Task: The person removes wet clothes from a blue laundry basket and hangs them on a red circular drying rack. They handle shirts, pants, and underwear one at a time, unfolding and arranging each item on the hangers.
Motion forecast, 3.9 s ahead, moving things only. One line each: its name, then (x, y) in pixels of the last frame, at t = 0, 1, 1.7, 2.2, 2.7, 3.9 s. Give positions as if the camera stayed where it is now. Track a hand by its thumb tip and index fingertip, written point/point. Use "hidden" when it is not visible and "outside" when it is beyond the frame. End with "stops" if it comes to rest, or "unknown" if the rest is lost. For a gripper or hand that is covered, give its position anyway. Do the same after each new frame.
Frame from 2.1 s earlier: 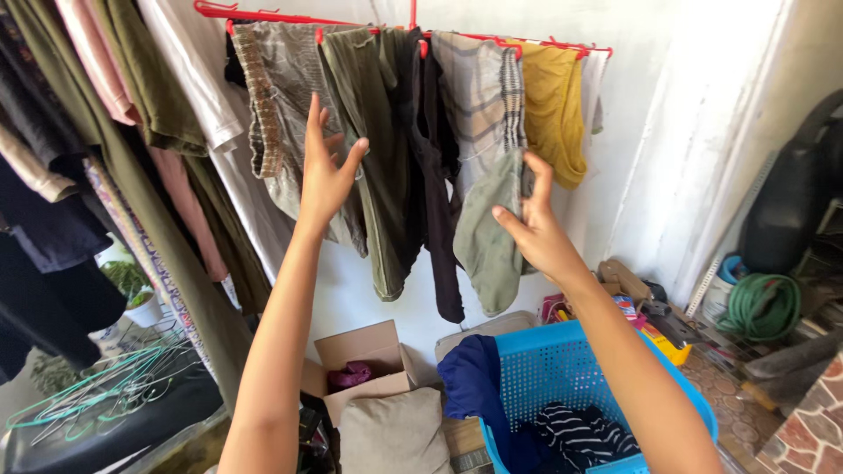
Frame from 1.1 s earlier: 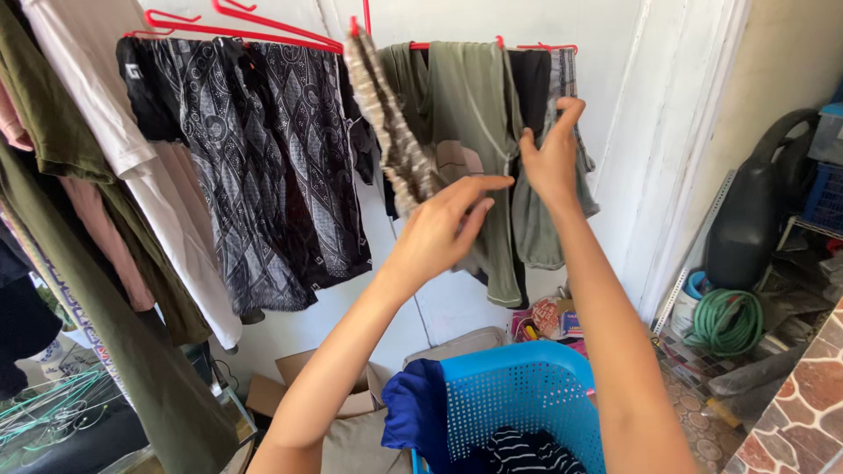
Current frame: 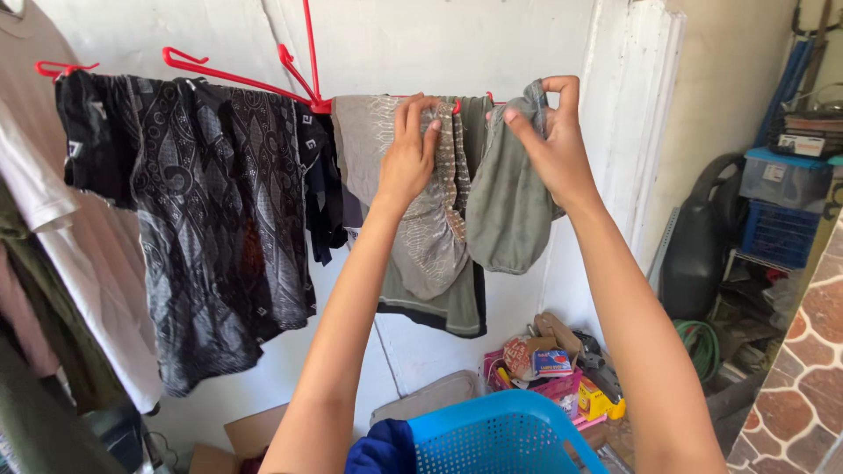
light green underwear: (508, 191) (404, 174) (458, 164) (492, 167) (439, 175) (445, 194)
left hand: (439, 120)/(436, 99) (371, 103)/(374, 86) (380, 99)/(382, 69) (485, 145)/(478, 113) (383, 179)/(360, 157) (430, 215)/(427, 195)
right hand: (512, 110)/(537, 94) (440, 40)/(423, 70) (484, 161)/(493, 174) (537, 157)/(545, 185) (488, 206)/(502, 203) (471, 222)/(471, 212)

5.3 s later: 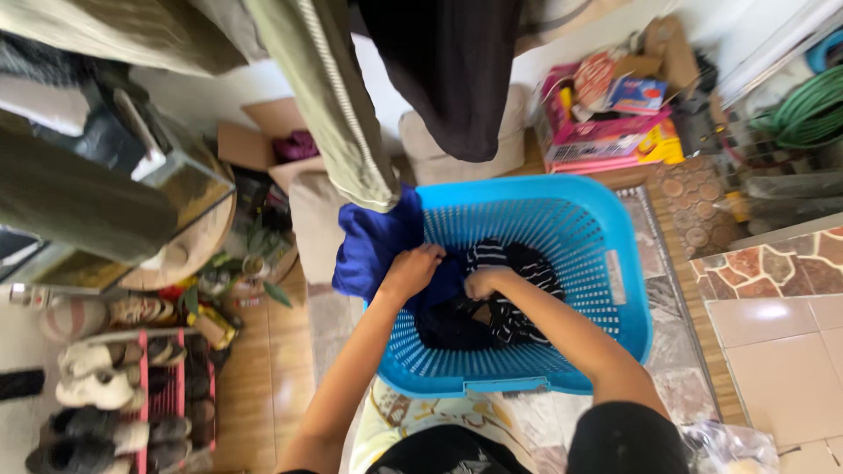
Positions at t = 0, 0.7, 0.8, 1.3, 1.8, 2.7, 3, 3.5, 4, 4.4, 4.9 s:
black and white striped garment: (516, 290) (516, 290) (516, 290) (538, 276) (595, 300) (501, 317) stops
tan garment: (482, 313) (506, 323) (510, 325) (531, 333) (517, 319) (437, 301) (435, 308) (405, 310) (412, 303) (413, 304) (430, 305)
left hand: (439, 259)/(441, 256) (436, 262)/(436, 258) (435, 262)/(435, 258) (447, 258)/(444, 254) (447, 259)/(454, 207) (445, 271)/(448, 254) (449, 258)/(448, 244) (452, 253)/(456, 240) (436, 309)/(445, 297) (433, 319)/(437, 306) (456, 325)/(463, 310)
right hand: (476, 304)/(478, 301) (501, 323)/(468, 309) (500, 322)/(468, 308) (487, 293)/(487, 279) (530, 231)/(543, 223) (499, 251)/(505, 246) (487, 274)/(496, 274) (427, 288)/(432, 295) (415, 324)/(404, 326) (497, 260)/(502, 251) (498, 256)/(537, 236)

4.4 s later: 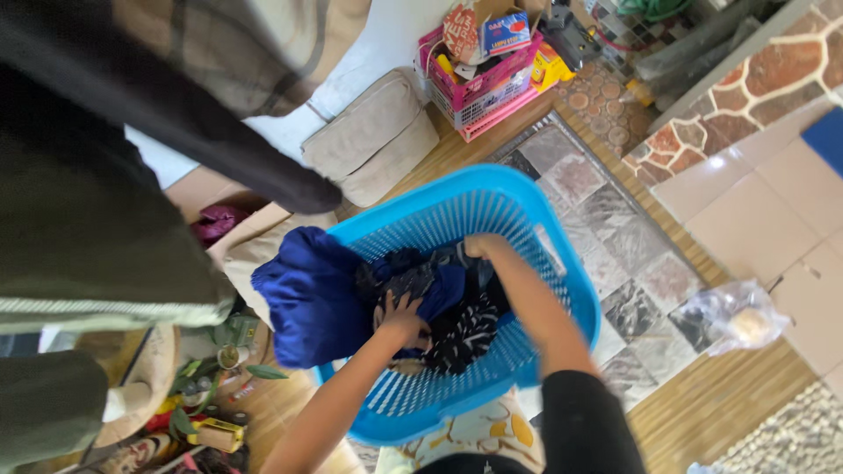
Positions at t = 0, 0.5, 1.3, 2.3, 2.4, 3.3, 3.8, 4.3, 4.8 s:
dark navy underwear: hidden hidden hidden hidden hidden (445, 272) (453, 270) (461, 275) (448, 294)
tan garment: (402, 345) (416, 341) (441, 350) (412, 358) (412, 358) hidden hidden hidden hidden
gray garment with light trim: (454, 257) (472, 244) (472, 244) (461, 236) (454, 234) (448, 362) stops
red patterned garment: hidden hidden hidden hidden (442, 293) (431, 346) stops
left hand: (427, 351)/(427, 334) (447, 350)/(449, 330) (450, 331)/(454, 312) (402, 236)/(401, 212) (388, 227)/(388, 206) (390, 234)/(387, 214) (428, 261)/(430, 244) (427, 258)/(428, 226) (454, 291)/(434, 263)
right hand: (465, 259)/(467, 247) (462, 256)/(492, 217) (462, 256)/(483, 229) (477, 245)/(469, 171) (483, 237)/(484, 182) (446, 325)/(424, 301) (455, 277)/(449, 248) (469, 297)/(468, 252) (471, 298)/(467, 261)

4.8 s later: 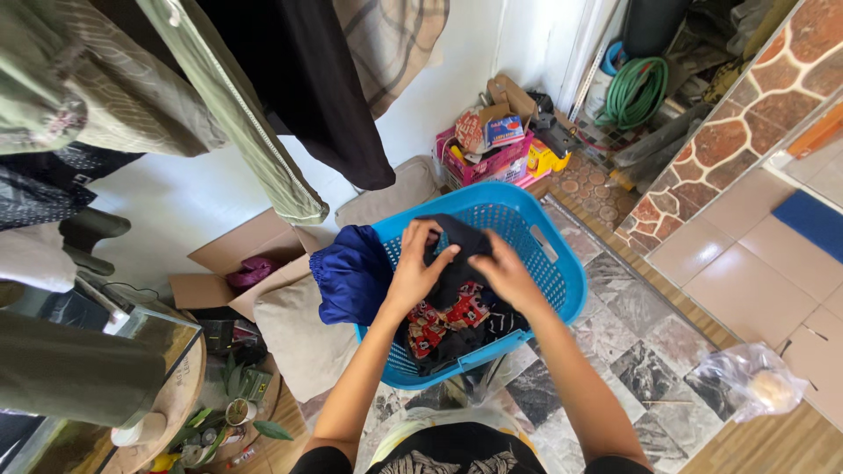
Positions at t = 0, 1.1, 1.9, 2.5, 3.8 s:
dark navy underwear: (452, 257) (448, 348) (189, 472) outside outside
left hand: (456, 252)/(441, 230) (315, 341)/(327, 322) (74, 459)/(58, 418) outside unknown
right hand: (470, 259)/(466, 236) (539, 257)/(527, 250) (145, 411)/(136, 407) outside unknown

